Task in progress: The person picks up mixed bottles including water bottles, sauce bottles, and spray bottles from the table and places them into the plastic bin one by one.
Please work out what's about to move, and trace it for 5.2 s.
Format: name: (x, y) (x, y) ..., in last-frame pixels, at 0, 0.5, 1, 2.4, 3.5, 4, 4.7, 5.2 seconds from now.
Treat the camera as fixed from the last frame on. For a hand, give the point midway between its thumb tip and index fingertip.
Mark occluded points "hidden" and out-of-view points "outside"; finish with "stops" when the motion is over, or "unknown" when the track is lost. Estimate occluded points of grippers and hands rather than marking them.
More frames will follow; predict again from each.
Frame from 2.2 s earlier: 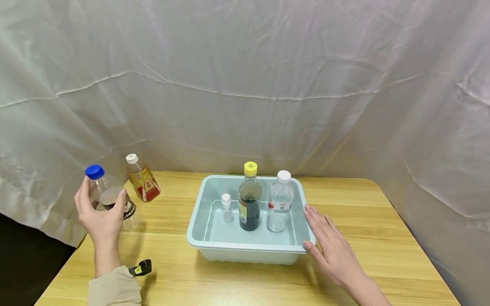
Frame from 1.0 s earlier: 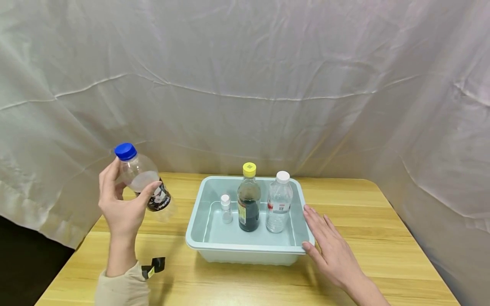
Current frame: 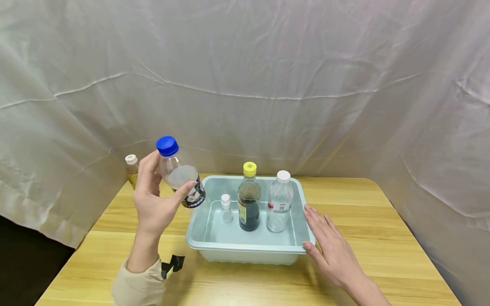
clear water bottle with blue cap: (183, 178) (207, 186) (240, 199) (279, 222) stops
left hand: (180, 167) (207, 175) (243, 192) (281, 215) (261, 193) (201, 165) (125, 156) (125, 161)

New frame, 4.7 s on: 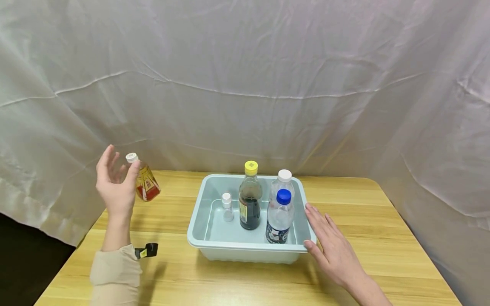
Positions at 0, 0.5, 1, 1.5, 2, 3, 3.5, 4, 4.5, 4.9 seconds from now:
white-capped bottle with yellow and red label: (144, 178) (144, 178) (144, 178) (143, 178) (142, 178) (143, 173) (147, 167) (161, 164) (184, 171) (204, 182)
left hand: (127, 154) (126, 160) (129, 163) (134, 164) (133, 165) (133, 162) (136, 156) (149, 153) (172, 159) (194, 171)

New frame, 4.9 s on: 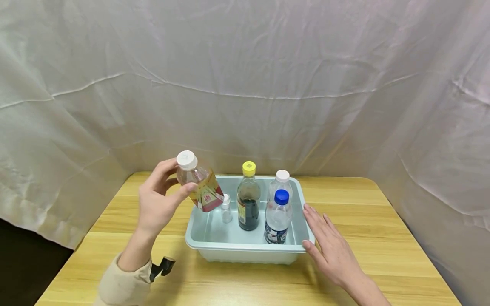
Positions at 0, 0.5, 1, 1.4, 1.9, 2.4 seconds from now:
white-capped bottle with yellow and red label: (201, 183) (222, 201) (240, 219) (244, 224) stops
left hand: (192, 173) (218, 192) (240, 211) (246, 217) stops

